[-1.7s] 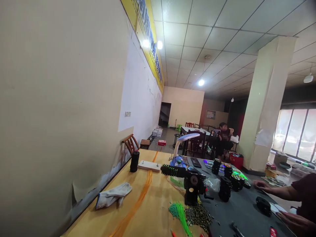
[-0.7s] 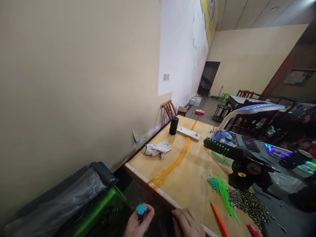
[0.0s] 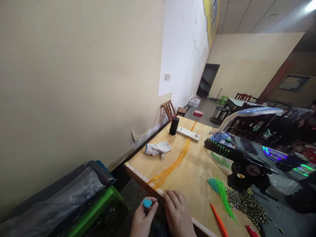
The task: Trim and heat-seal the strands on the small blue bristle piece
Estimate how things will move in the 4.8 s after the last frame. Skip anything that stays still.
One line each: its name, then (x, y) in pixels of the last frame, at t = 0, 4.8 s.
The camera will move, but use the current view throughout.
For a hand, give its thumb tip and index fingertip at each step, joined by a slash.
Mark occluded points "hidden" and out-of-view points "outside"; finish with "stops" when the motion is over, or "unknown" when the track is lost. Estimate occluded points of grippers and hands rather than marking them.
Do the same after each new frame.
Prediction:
right hand: (169, 202)/(163, 193) (236, 210)/(232, 212)

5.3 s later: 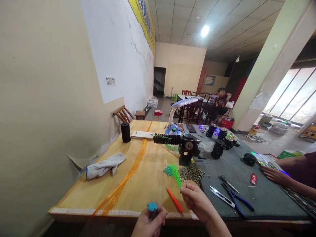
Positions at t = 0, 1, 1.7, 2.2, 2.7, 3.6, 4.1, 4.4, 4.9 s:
red lighter: hidden (202, 198) (202, 198) (198, 190) (176, 221) (171, 220) (170, 221) (170, 222) (172, 218)
thin green strand: (180, 189) (171, 209) (172, 211) hidden hidden hidden hidden hidden hidden
right hand: (180, 188)/(184, 193) (173, 205)/(176, 215) (173, 207)/(175, 216) (199, 190)/(198, 193) (175, 202)/(171, 216) (164, 206)/(161, 215) unknown

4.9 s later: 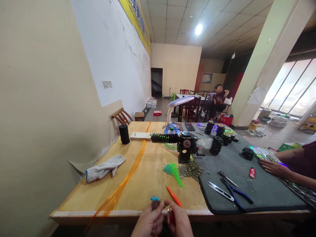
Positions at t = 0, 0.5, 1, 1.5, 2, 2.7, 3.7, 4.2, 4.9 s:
small blue bristle piece: (155, 200) (154, 205) (154, 206) (155, 209) (143, 216) outside (139, 214) (149, 203) (141, 198)
red lighter: (171, 215) (199, 191) (203, 193) stops
thin green strand: hidden hidden (168, 210) (165, 214) (155, 221) (118, 225) hidden hidden hidden
left hand: (162, 202)/(168, 204) (161, 207)/(164, 209) (162, 209)/(166, 210) (165, 213)/(165, 210) (153, 217)/(155, 217) outside/(127, 230) unknown
right hand: (172, 199)/(167, 218) (196, 190)/(199, 193) (175, 213)/(173, 213) (167, 215)/(168, 221) (158, 221)/(159, 228) (145, 217)/(138, 213) (148, 202)/(147, 207) (165, 192)/(162, 196) (159, 194)/(160, 202)

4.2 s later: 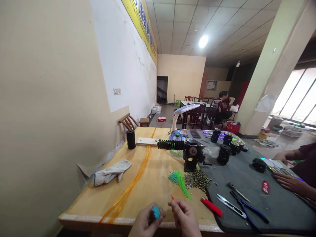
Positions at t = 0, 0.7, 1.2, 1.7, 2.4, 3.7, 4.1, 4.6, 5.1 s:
small blue bristle piece: (156, 212) (147, 207) (145, 204) (143, 203) (143, 203) (141, 201) (142, 200) (142, 196) (142, 193)
left hand: (163, 214)/(163, 219) (154, 208)/(156, 213) (153, 205)/(153, 203) (152, 203)/(151, 205) (151, 203)/(150, 205) (153, 201)/(149, 202) (152, 200)/(149, 200) (151, 197)/(149, 197) (151, 193)/(149, 194)
right hand: (172, 202)/(168, 206) (166, 204)/(166, 213) (154, 213)/(155, 226) (152, 211)/(153, 224) (151, 209)/(153, 221) (155, 204)/(152, 218) (150, 207)/(153, 215) (150, 203)/(154, 209) (150, 203)/(152, 205)

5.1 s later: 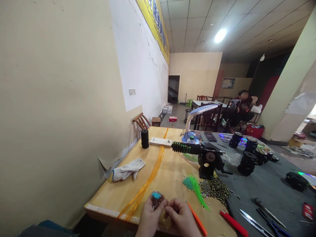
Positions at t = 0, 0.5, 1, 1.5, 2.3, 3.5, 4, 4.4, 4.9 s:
small blue bristle piece: (157, 196) (157, 193) (159, 191) (160, 189) (164, 190) (164, 188) (165, 187) (166, 188) (167, 189)
left hand: (167, 198)/(164, 198) (167, 195)/(164, 195) (169, 194)/(165, 194) (170, 191)/(166, 192) (174, 194)/(170, 193) (173, 192)/(170, 192) (174, 190)/(170, 190) (174, 192)/(171, 192) (175, 192)/(172, 192)
right hand: (165, 208)/(167, 210) (166, 208)/(166, 207) (168, 204)/(168, 207) (170, 204)/(169, 202) (170, 200)/(172, 206) (173, 201)/(172, 205) (174, 203)/(172, 202) (173, 199)/(172, 203) (173, 200)/(173, 204)

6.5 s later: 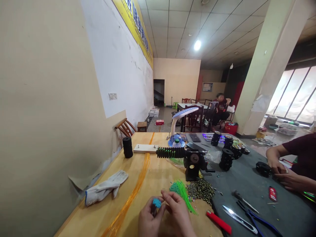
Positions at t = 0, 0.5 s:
small blue bristle piece: (157, 204) (162, 208)
left hand: (166, 203)/(163, 202) (170, 210)/(167, 214)
right hand: (164, 193)/(163, 196) (172, 205)/(170, 203)

